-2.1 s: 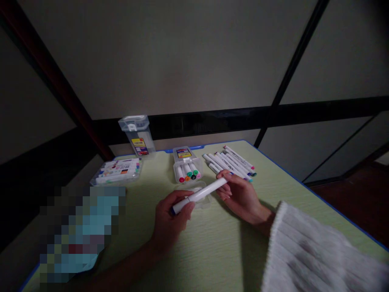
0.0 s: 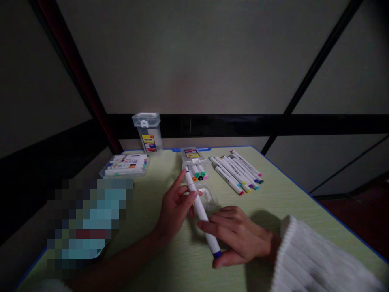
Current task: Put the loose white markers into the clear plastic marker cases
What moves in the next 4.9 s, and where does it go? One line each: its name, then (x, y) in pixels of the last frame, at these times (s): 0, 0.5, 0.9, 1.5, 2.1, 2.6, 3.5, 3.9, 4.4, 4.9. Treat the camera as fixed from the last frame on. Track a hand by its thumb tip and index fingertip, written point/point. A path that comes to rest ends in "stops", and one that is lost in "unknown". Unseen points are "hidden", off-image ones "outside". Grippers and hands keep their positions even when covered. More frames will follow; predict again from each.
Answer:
white marker with dark blue ends: (201, 213) (203, 212) (201, 204) (201, 201) (199, 191) (197, 184) (194, 180) (192, 177) (190, 174) (191, 173)
left hand: (198, 190)/(186, 170) (197, 189)/(196, 175) (196, 190)/(195, 176) (198, 193)/(201, 183) (201, 198)/(204, 192) (198, 196)/(199, 182) (200, 199)/(200, 183) (198, 193)/(199, 183) (196, 189)/(197, 179) (196, 189)/(193, 173)
right hand: (212, 271)/(197, 229) (211, 270)/(197, 225) (214, 257)/(199, 223) (213, 246)/(203, 223) (213, 225)/(214, 222) (213, 215)/(208, 210) (209, 217)/(197, 200) (210, 219)/(198, 203) (209, 219)/(197, 206) (210, 219)/(197, 209)

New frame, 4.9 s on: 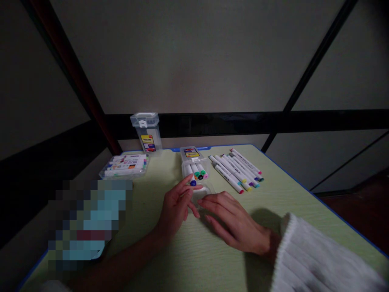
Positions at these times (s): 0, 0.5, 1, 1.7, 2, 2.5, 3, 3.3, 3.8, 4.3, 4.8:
white marker with red ends: (229, 178) (229, 178) (229, 178) (229, 178) (229, 178) (229, 178) (229, 178) (229, 178) (229, 178) (221, 174) (219, 174)
left hand: (195, 188)/(192, 173) (197, 191)/(190, 171) (196, 192)/(194, 175) (197, 193)/(194, 174) (196, 192)/(192, 174) (196, 191)/(193, 180) (195, 190)/(193, 185) (195, 191)/(193, 188) (195, 192)/(193, 190) stops
right hand: (209, 218)/(196, 208) (209, 218)/(196, 209) (209, 217)/(197, 209) (208, 218)/(197, 210) (209, 219)/(197, 211) (218, 201)/(211, 198) (226, 185)/(219, 175) (229, 181)/(225, 171) (227, 183)/(224, 174) (224, 179)/(226, 171) (223, 180)/(224, 175)

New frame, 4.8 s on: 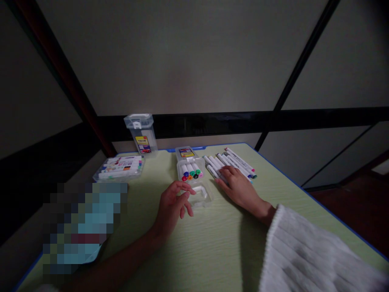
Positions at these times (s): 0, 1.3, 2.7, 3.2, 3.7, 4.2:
white marker with yellow ends: (219, 164) (218, 168) (219, 164) (220, 157) (212, 157) (197, 173)
white marker with light blue ends: (214, 167) (215, 175) stops
left hand: (191, 191)/(189, 191) (191, 190)/(189, 190) (191, 191)/(189, 191) (191, 191)/(189, 191) (190, 190)/(188, 189) (187, 185)/(180, 175)
right hand: (217, 179)/(219, 174) (216, 180)/(219, 178) (217, 179)/(217, 175) (228, 177)/(216, 163) (224, 175)/(217, 163) (217, 184)/(209, 176)

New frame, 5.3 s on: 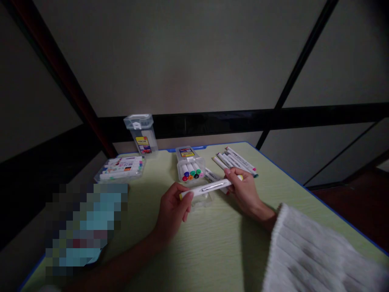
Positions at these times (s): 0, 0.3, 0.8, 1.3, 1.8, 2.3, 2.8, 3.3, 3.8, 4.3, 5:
white marker with yellow ends: (210, 187) (209, 188) (212, 194) (212, 188) (214, 190) (214, 190) (215, 189) (215, 190) (215, 206) (216, 208) (215, 213)
left hand: (194, 192)/(189, 196) (196, 195)/(195, 197) (203, 210)/(206, 213) (205, 212)/(201, 215) (206, 216)/(200, 217) (208, 218)/(201, 217) (210, 221)/(206, 214) (211, 229)/(207, 218) (207, 219)/(207, 214) (204, 214)/(203, 201) (195, 195)/(188, 185)
right hand: (224, 168)/(227, 182) (234, 164)/(226, 177) (235, 165)/(223, 176) (219, 184)/(213, 181) (216, 193)/(207, 188) (215, 194)/(206, 192) (215, 190)/(207, 191) (217, 190)/(207, 193) (216, 200)/(208, 207) (216, 203)/(208, 210) (215, 209)/(207, 222)

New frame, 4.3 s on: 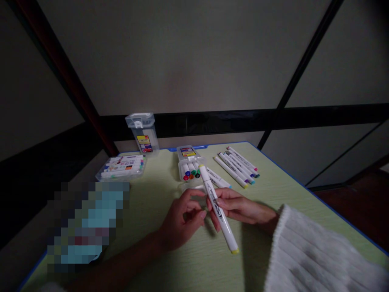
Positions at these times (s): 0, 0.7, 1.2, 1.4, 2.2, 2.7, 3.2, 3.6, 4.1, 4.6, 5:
white marker with yellow ends: (217, 208) (216, 213) (212, 210) (208, 203) (200, 187) stops
left hand: (205, 213)/(204, 201) (196, 195)/(189, 184) (191, 189)/(189, 195) (188, 186)/(186, 194) (182, 180)/(179, 193) (181, 181)/(179, 190) (181, 183)/(178, 188) (181, 184)/(179, 187) (181, 185)/(182, 187) (181, 183)/(181, 189) (183, 181)/(182, 191)
right hand: (217, 203)/(209, 210) (216, 209)/(208, 222) (210, 205)/(202, 218) (208, 197)/(205, 212) (214, 177)/(223, 194) (214, 178)/(222, 191) (213, 179)/(220, 190) (214, 180)/(218, 188) (215, 177)/(218, 189) (214, 181)/(218, 188) (214, 181)/(218, 186)

